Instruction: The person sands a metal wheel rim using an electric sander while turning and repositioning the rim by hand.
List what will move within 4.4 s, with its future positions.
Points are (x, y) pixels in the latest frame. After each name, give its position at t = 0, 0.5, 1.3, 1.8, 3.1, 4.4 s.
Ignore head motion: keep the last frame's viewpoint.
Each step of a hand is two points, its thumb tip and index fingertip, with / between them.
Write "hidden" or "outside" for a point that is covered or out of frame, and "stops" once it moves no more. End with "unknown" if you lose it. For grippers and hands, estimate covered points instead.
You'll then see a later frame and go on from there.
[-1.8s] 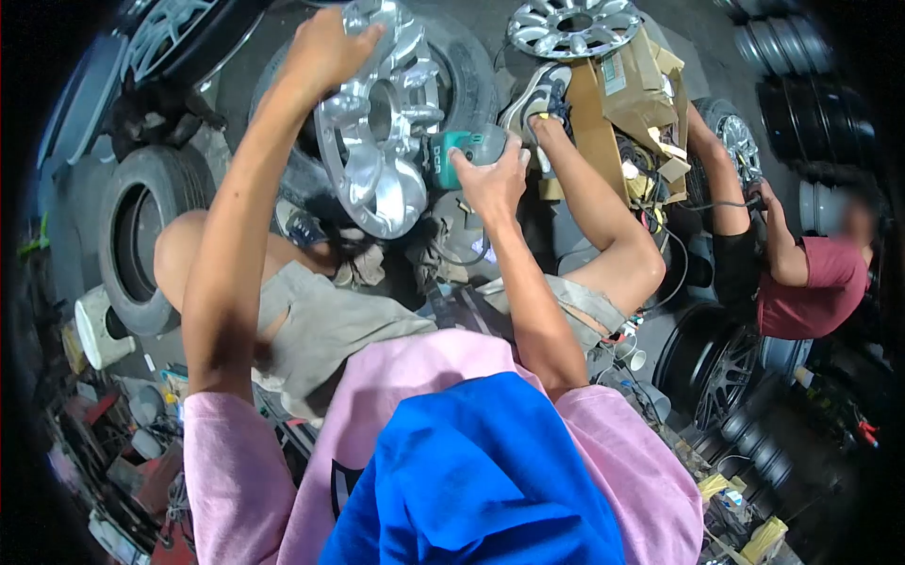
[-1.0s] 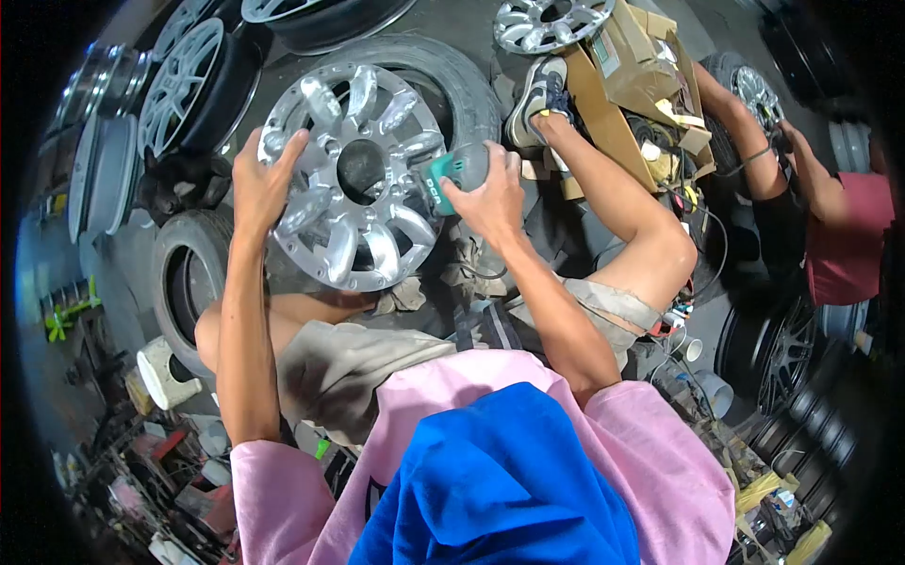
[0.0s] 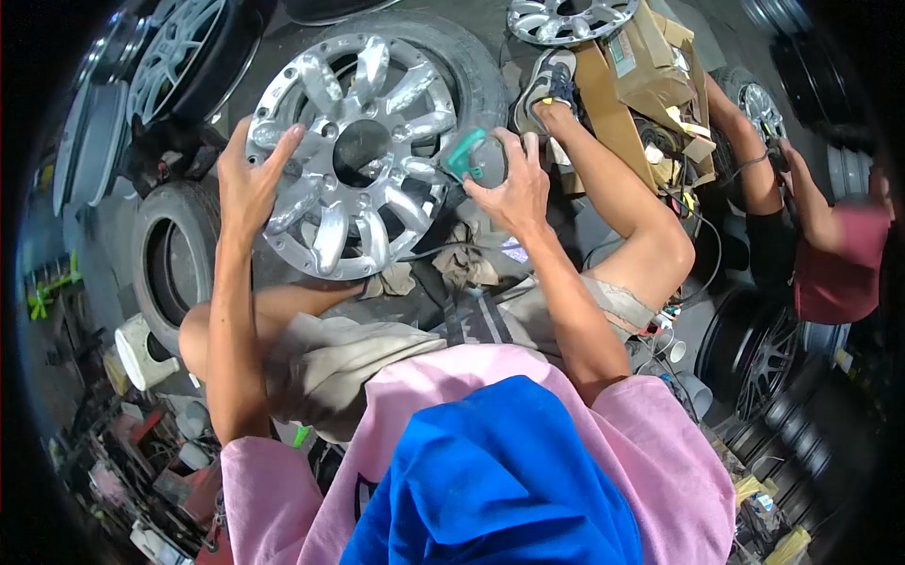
silver spoked wheel face: (359, 153) (360, 145) (356, 147) (358, 146) (376, 173) (422, 166)
green electric palm sander: (472, 157) (450, 168) (455, 162) (450, 164) (471, 159) (476, 167)
left hand: (299, 131)/(283, 124) (339, 97)/(313, 84) (322, 80)/(287, 95) (331, 80)/(297, 81) (372, 87)/(334, 85) (414, 127)/(384, 91)
right hand: (474, 176)/(501, 134) (448, 191)/(476, 143) (449, 182)/(481, 130) (453, 186)/(463, 135) (464, 153)/(510, 111) (467, 153)/(519, 140)

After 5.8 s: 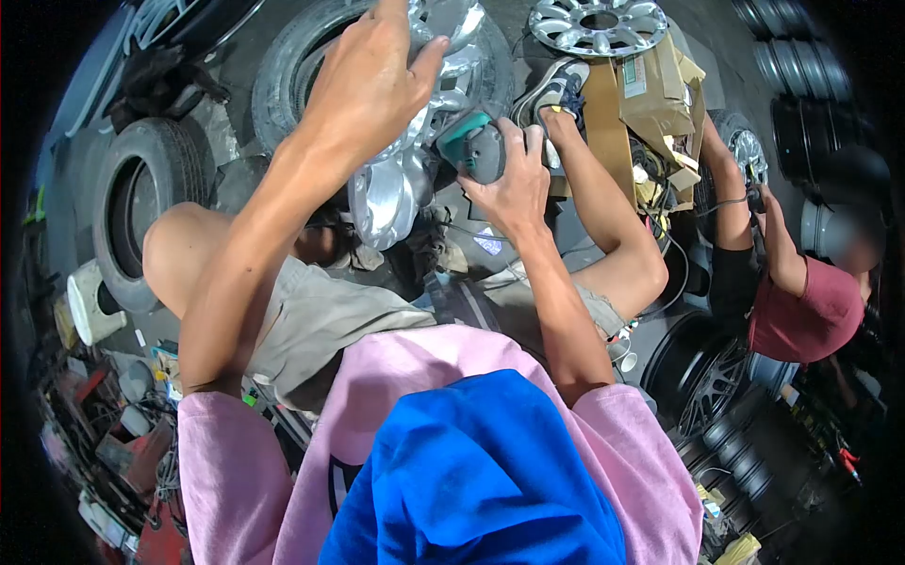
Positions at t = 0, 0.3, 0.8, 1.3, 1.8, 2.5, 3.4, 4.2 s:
silver spoked wheel face: (419, 120) (424, 120) (414, 112) (361, 112) (364, 110) (374, 108) stops
green electric palm sander: (471, 147) (471, 146) (491, 146) (561, 150) (521, 161) (566, 172) (474, 162) (458, 140)
left hand: (434, 43)/(395, 26) (442, 44)/(405, 25) (417, 37)/(389, 13) (301, 56)/(281, 59) (314, 52)/(282, 58) (319, 51)/(290, 47) (317, 53)/(287, 56) (316, 47)/(283, 46)
right hand: (463, 178)/(496, 122) (463, 179)/(496, 122) (478, 160)/(526, 124) (591, 163)/(571, 140) (553, 158)/(549, 135) (595, 172)/(563, 138) (481, 164)/(510, 144) (455, 157)/(483, 124)

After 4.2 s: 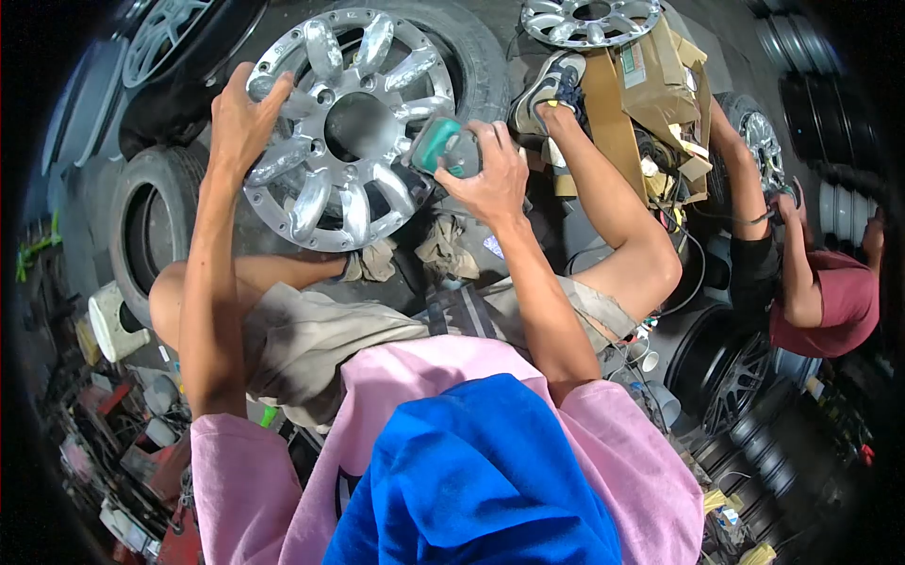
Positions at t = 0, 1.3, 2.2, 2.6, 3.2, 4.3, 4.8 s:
silver spoked wheel face: (356, 129) (355, 124) (337, 167) (355, 166) (363, 157) (362, 161) (380, 176)
green electric palm sander: (445, 148) (451, 148) (521, 167) (540, 162) (543, 167) (521, 166) (503, 184)
left hand: (292, 73)/(264, 75) (301, 58)/(265, 54) (242, 147)/(249, 170) (259, 178)/(275, 188) (284, 147)/(266, 145) (306, 93)/(282, 105) (336, 88)/(311, 96)
right hand: (445, 167)/(470, 130) (450, 166)/(478, 134) (515, 172)/(551, 157) (540, 160)/(579, 152) (543, 165)/(580, 159) (530, 160)/(562, 151) (508, 172)/(547, 163)

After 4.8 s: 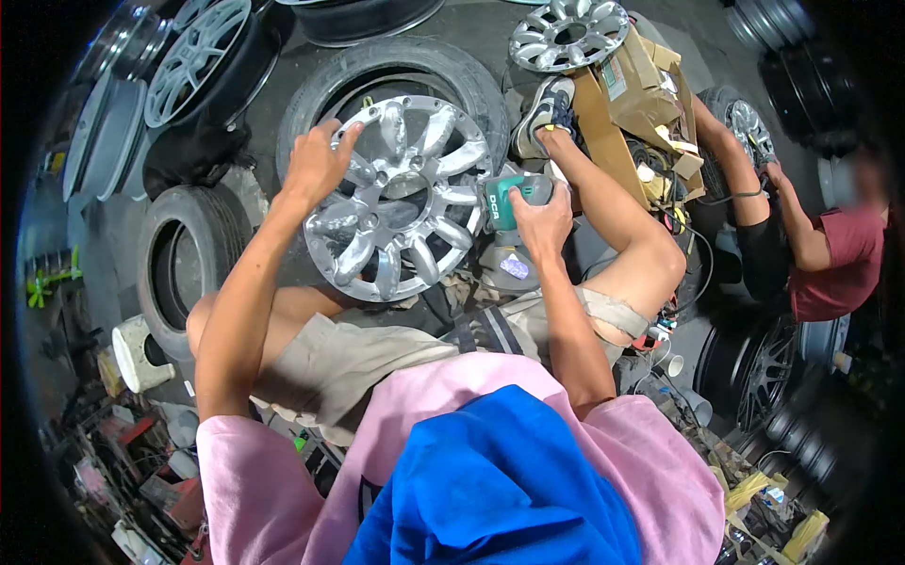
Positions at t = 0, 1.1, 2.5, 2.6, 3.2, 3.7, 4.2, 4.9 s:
green electric palm sander: (511, 199) (494, 200) (493, 180) (507, 182) (503, 186) (476, 181) (468, 166) (510, 195)
left hand: (358, 121)/(335, 131) (380, 122)/(361, 127) (344, 129)/(320, 143) (346, 130)/(319, 143) (354, 129)/(334, 148) (352, 131)/(335, 149) (352, 137)/(334, 150) (350, 141)/(333, 150)
right hand: (513, 188)/(547, 176) (485, 201)/(526, 170) (487, 195)/(516, 157) (502, 189)/(534, 157) (509, 205)/(516, 161) (487, 206)/(481, 157) (474, 177)/(480, 132) (510, 202)/(536, 161)

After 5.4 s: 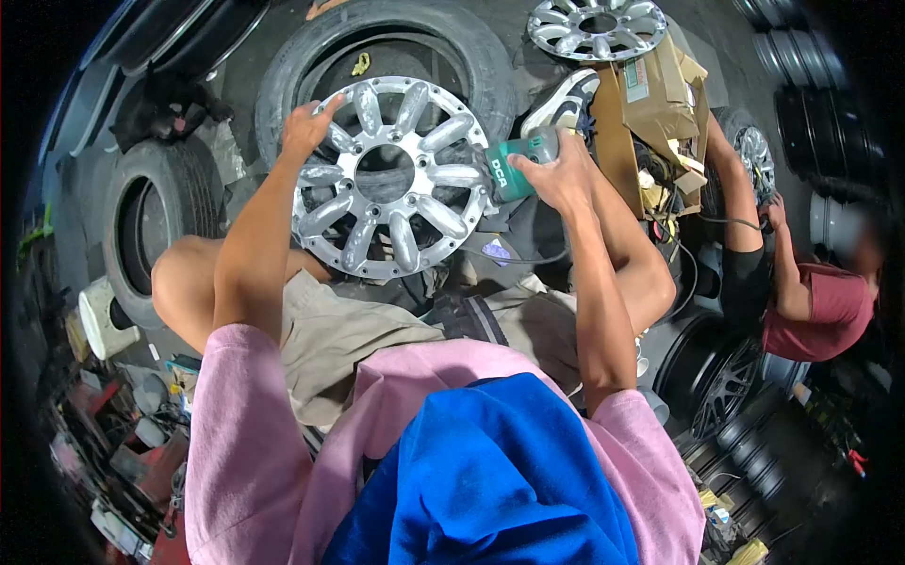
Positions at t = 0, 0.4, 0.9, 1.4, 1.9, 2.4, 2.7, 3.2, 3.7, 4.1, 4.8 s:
green electric palm sander: (516, 165) (498, 155) (512, 158) (520, 164) (540, 187) (573, 181) (552, 181) (410, 141) (147, 160) (40, 280) hidden
left hand: (341, 97)/(310, 106) (342, 99)/(314, 103) (344, 100)/(319, 106) (343, 110)/(331, 106) (537, 198)/(544, 164) (572, 188)/(573, 161) (531, 203)/(546, 154) (371, 230)/(348, 146) (263, 264)/(132, 144) (77, 289)/(66, 170) (47, 244)/(50, 198)
right hand: (517, 158)/(552, 130) (496, 149)/(531, 112) (511, 153)/(547, 117) (517, 182)/(550, 135) (522, 191)/(567, 157) (537, 181)/(591, 150) (514, 179)/(567, 140) (399, 149)/(450, 69) (140, 187)/(132, 27) unknown

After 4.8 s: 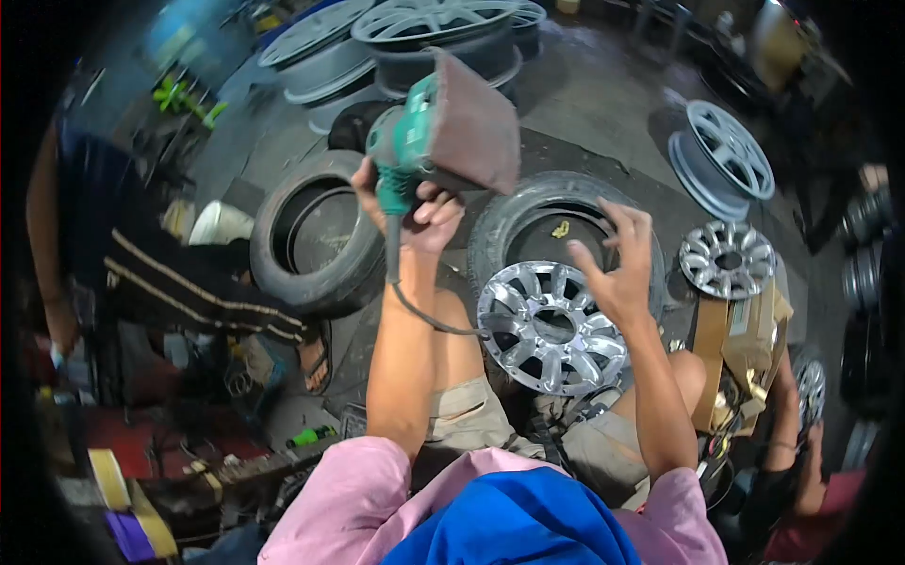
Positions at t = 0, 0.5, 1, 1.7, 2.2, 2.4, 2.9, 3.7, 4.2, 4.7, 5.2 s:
green electric palm sander: (431, 134) (544, 149) (577, 160) (633, 239) (612, 214) (622, 230) (613, 243) (653, 275) (633, 320) hidden hidden
left hand: (350, 167)/(413, 153) (471, 154)/(527, 157) (525, 152)/(558, 157) (623, 248)/(607, 196) (606, 234)/(579, 192) (631, 262)/(596, 187) (617, 293)/(591, 211) (645, 297)/(638, 247) (602, 317)/(607, 291) (618, 314)/(603, 296) (600, 324)/(595, 309)
right hand: (575, 246)/(600, 203) (563, 268)/(618, 190) (586, 264)/(656, 204) (565, 302)/(580, 285) (573, 276)/(585, 255) (580, 277)/(581, 268) (584, 289)/(588, 280) (596, 342)/(603, 329) (611, 376)/(615, 361) (656, 329)/(658, 310) (646, 321)/(649, 303)

